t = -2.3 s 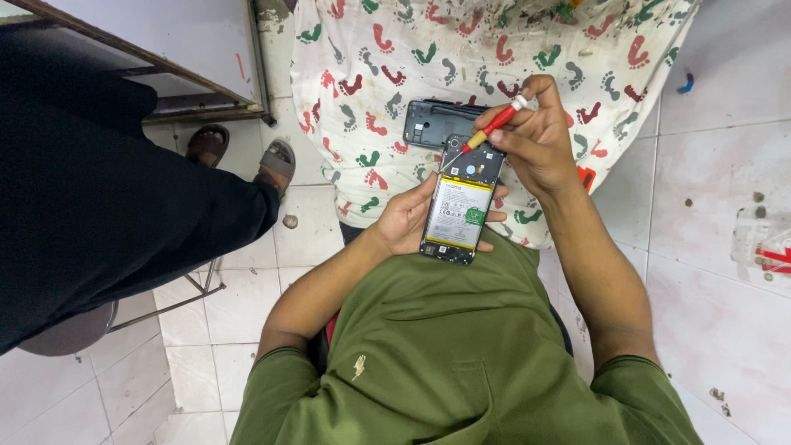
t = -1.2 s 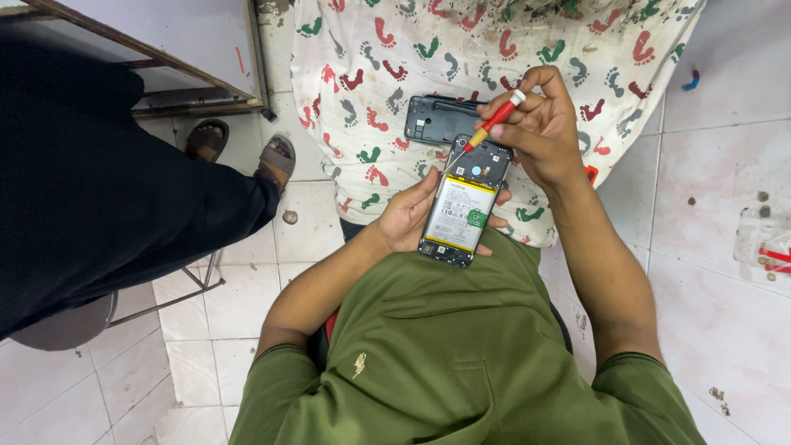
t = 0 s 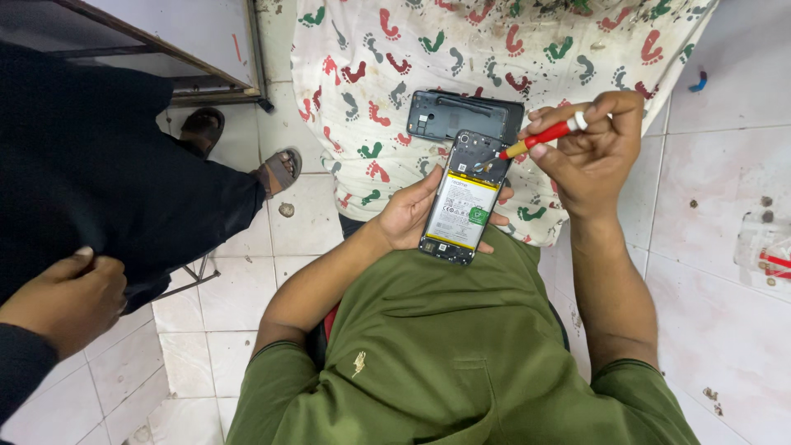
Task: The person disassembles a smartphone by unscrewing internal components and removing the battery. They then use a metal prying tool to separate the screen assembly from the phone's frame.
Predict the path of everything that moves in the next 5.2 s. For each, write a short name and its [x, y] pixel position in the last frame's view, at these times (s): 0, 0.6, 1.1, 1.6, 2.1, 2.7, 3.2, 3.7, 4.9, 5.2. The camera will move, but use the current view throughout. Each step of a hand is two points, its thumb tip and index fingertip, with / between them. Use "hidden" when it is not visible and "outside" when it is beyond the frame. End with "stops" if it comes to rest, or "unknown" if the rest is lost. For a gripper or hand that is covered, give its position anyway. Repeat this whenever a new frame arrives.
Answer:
red and yellow precision screwdriver: [530, 142] [518, 174] [504, 176] [502, 179] [507, 185] [508, 171] [507, 173] [537, 157] [511, 190] [519, 181]
right hand: [539, 140]/[592, 116] [517, 179]/[565, 168] [500, 191]/[531, 181] [498, 188]/[526, 167] [499, 192]/[524, 178] [495, 183]/[541, 165] [496, 182]/[535, 165] [546, 158]/[600, 137] [497, 211]/[543, 199] [505, 197]/[561, 183]

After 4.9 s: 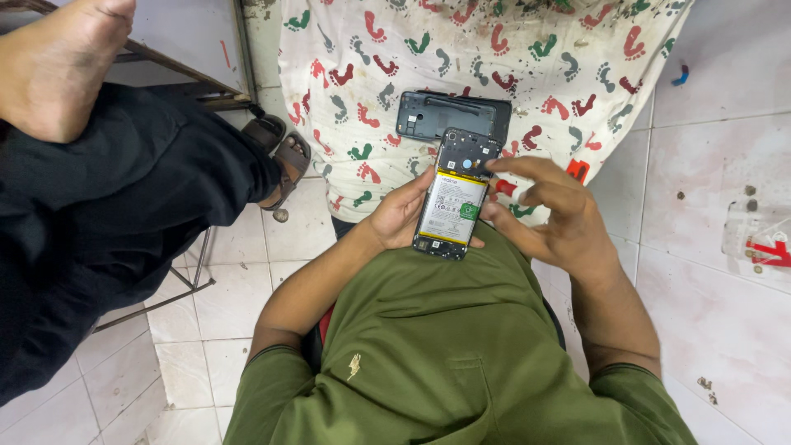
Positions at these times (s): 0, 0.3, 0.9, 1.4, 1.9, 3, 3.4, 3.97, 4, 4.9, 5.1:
red and yellow precision screwdriver: [503, 187] [510, 178] [513, 195] [509, 186] [531, 172] [529, 187] [517, 195] [525, 186] [522, 189] [523, 180] [520, 180]
right hand: [490, 209]/[534, 195] [497, 195]/[551, 179] [512, 207]/[536, 197] [507, 204]/[540, 189] [542, 179]/[589, 163] [516, 192]/[570, 196] [513, 202]/[549, 202] [510, 187]/[560, 191] [506, 189]/[557, 196] [506, 181]/[564, 180] [506, 198]/[561, 186]

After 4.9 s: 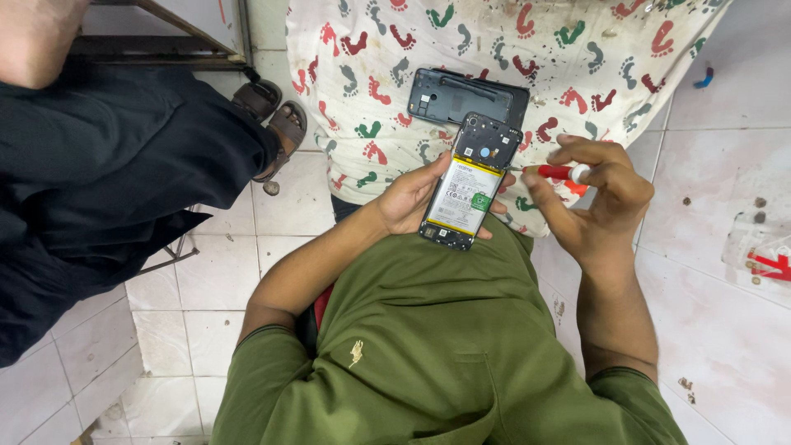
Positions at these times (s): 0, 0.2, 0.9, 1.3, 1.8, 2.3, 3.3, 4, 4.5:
red and yellow precision screwdriver: [548, 171] [545, 170] [543, 171] [580, 143] [591, 130] [580, 132] [546, 144] [560, 114] [560, 117]
right hand: [528, 170]/[595, 174] [527, 189]/[591, 180] [529, 182]/[591, 178] [586, 144]/[645, 124] [596, 133]/[661, 129] [573, 136]/[638, 135] [540, 154]/[585, 138] [540, 126]/[602, 106] [539, 127]/[606, 100]

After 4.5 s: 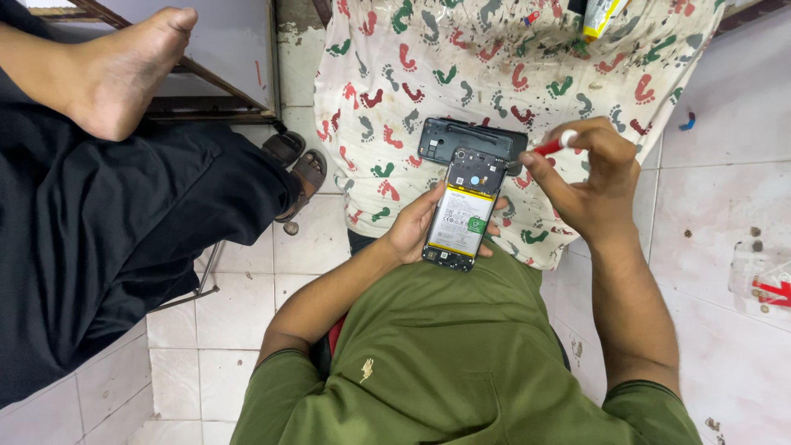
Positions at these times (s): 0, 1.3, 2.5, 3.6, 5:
red and yellow precision screwdriver: [544, 150] [549, 152] [530, 158] [538, 132] [522, 162]
right hand: [528, 159]/[579, 135] [542, 150]/[596, 145] [531, 169]/[563, 149] [545, 136]/[579, 105] [507, 171]/[553, 159]

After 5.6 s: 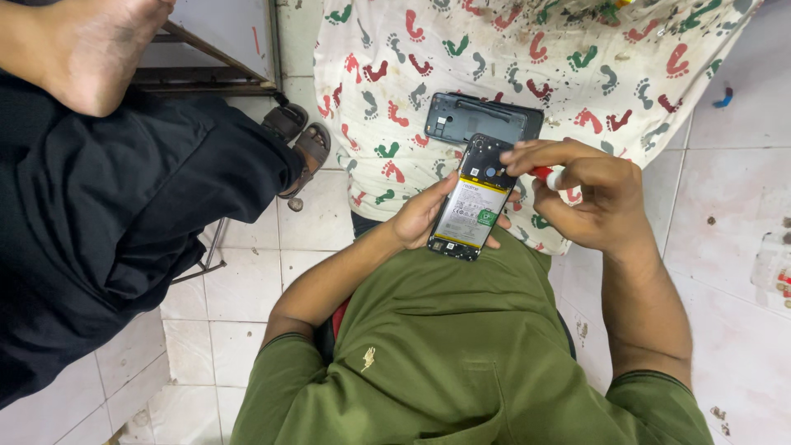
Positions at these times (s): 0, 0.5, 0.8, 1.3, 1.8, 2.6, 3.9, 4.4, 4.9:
red and yellow precision screwdriver: [540, 172] [545, 164] [554, 147] [555, 124] [557, 121] [535, 149] [528, 137] [527, 144] [525, 135]
right hand: [531, 183]/[565, 181] [535, 179]/[580, 168] [553, 153]/[612, 137] [567, 126]/[609, 89] [571, 121]/[615, 83] [519, 151]/[584, 155] [525, 151]/[567, 135] [519, 160]/[562, 146] [507, 155]/[567, 139]

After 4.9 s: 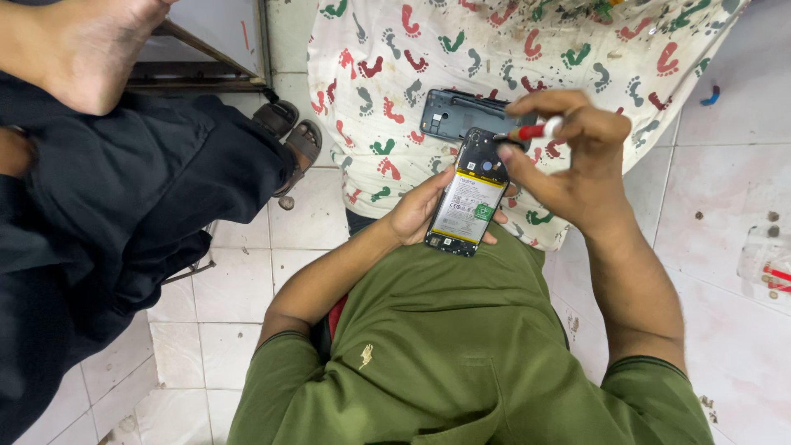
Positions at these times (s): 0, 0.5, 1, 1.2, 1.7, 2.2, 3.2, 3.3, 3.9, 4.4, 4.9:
red and yellow precision screwdriver: [526, 132] [547, 103] [544, 115] [539, 127] [503, 169] [505, 154] [504, 151] [519, 134] [538, 110] [537, 110] [542, 120]
right hand: [508, 152]/[569, 136] [553, 99]/[598, 65] [545, 115]/[606, 98] [528, 131]/[589, 123] [497, 192]/[524, 176] [502, 165]/[531, 151] [507, 170]/[538, 154] [496, 137]/[551, 118] [544, 106]/[592, 71] [535, 103]/[586, 78] [535, 128]/[599, 110]

